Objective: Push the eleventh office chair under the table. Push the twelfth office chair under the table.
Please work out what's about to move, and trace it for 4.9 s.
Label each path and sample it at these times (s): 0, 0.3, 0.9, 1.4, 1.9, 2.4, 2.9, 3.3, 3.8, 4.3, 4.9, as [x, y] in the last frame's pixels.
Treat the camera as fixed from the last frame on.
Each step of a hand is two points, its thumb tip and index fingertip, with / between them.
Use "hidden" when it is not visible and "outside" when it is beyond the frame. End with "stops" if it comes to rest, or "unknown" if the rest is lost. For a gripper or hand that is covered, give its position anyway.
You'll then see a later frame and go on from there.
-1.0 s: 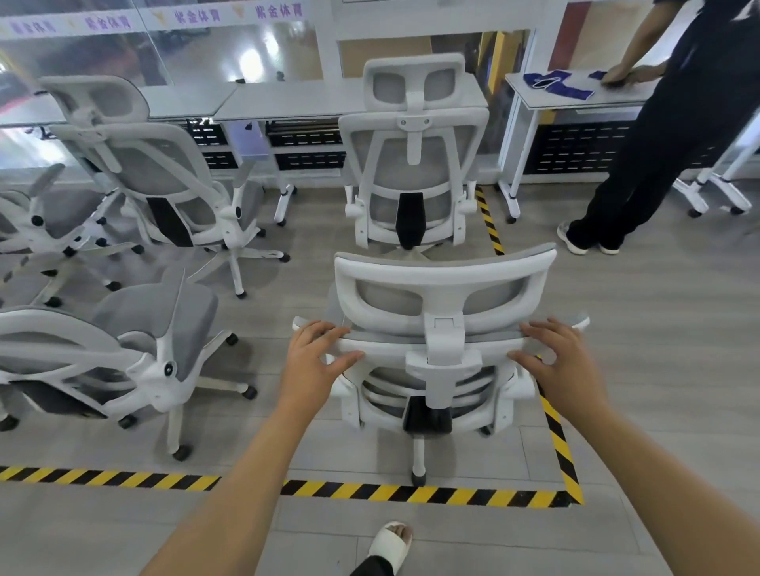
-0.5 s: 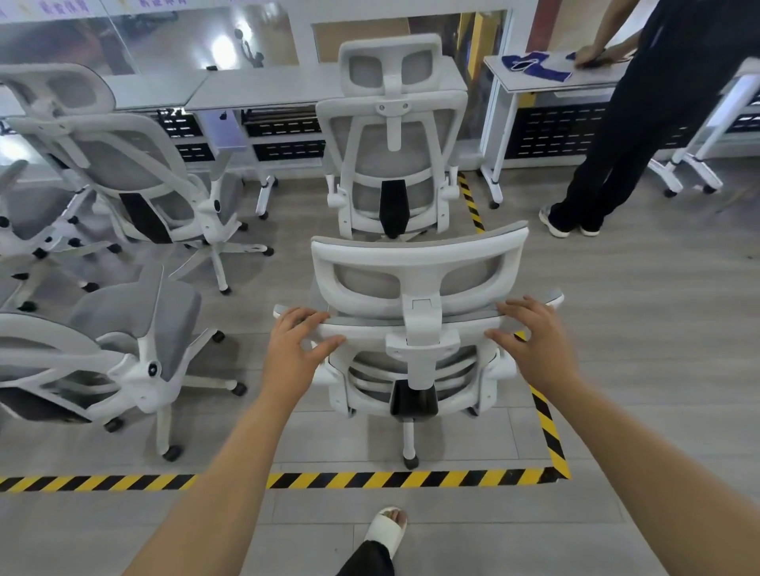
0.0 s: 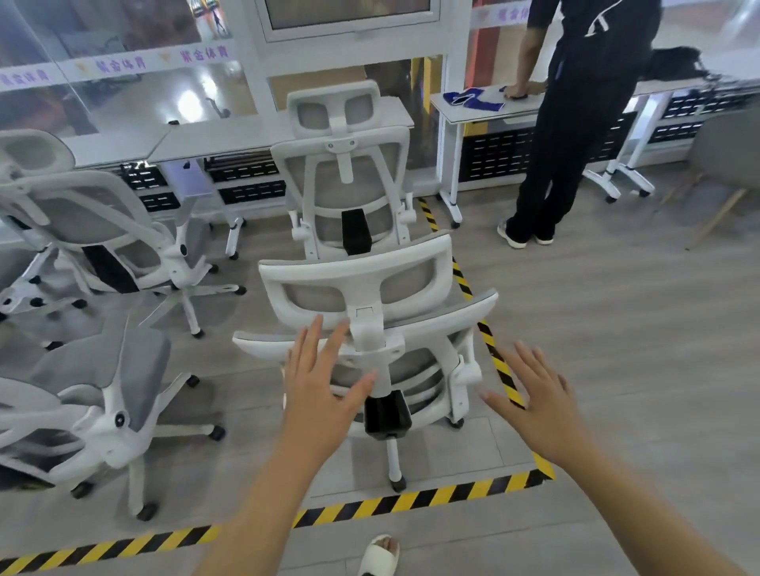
left hand: [373, 369]/[347, 318] [511, 426]/[487, 361] [630, 301]/[600, 246] [562, 206]/[533, 170] [509, 169]/[479, 143] [410, 139]/[381, 144] [366, 113]/[346, 124] [363, 120]/[347, 123] [365, 126]/[347, 119] [364, 129]/[345, 123] [363, 116]/[344, 115]
right hand: [486, 388]/[499, 340] [579, 435]/[586, 381] [671, 311]/[674, 281] [630, 201]/[620, 192] [559, 136]/[543, 132] [454, 108]/[443, 102] [381, 84]/[366, 81] [374, 93]/[348, 91] [377, 92]/[350, 92] [378, 93]/[349, 95] [378, 84]/[349, 91]

